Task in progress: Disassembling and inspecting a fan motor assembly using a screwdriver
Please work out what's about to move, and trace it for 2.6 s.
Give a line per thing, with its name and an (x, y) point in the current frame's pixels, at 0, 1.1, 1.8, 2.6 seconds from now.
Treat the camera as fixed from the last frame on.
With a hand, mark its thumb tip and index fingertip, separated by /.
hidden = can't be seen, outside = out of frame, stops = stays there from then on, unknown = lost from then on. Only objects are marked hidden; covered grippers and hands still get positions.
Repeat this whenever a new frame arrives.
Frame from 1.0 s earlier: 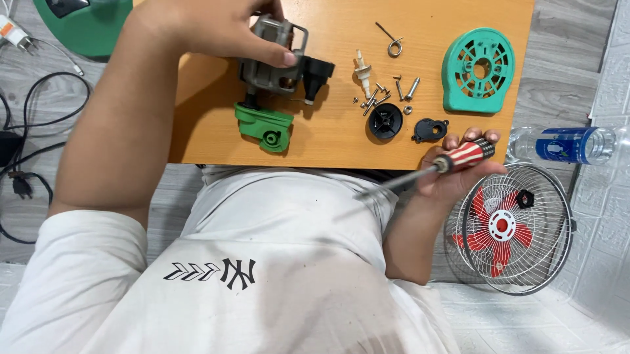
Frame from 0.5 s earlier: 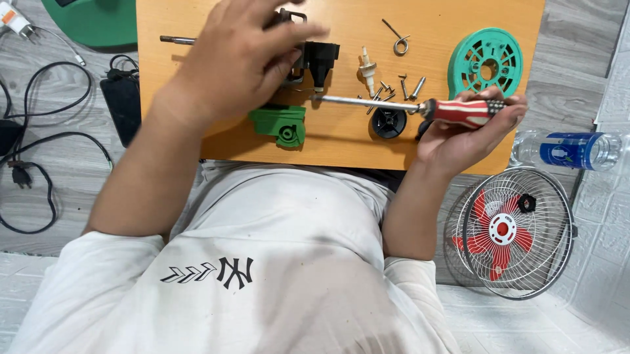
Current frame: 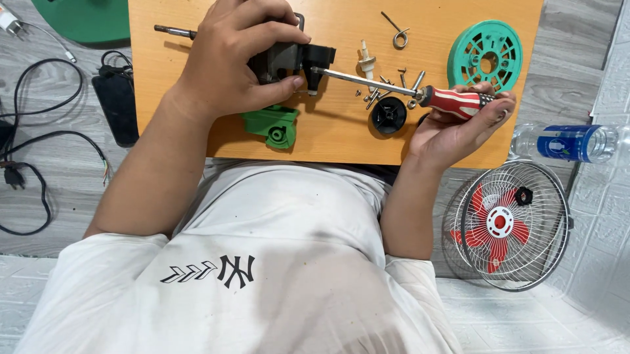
screwdriver with stars-and-stripes handle: (421, 95) (411, 100) (415, 97) (412, 119)
left hand: (298, 79)/(304, 41) (295, 82)/(299, 47) (295, 79)/(297, 46) (295, 87)/(302, 55)
right hand: (507, 111)/(502, 92) (471, 136)/(497, 119) (473, 125)/(522, 101) (494, 158)/(511, 133)

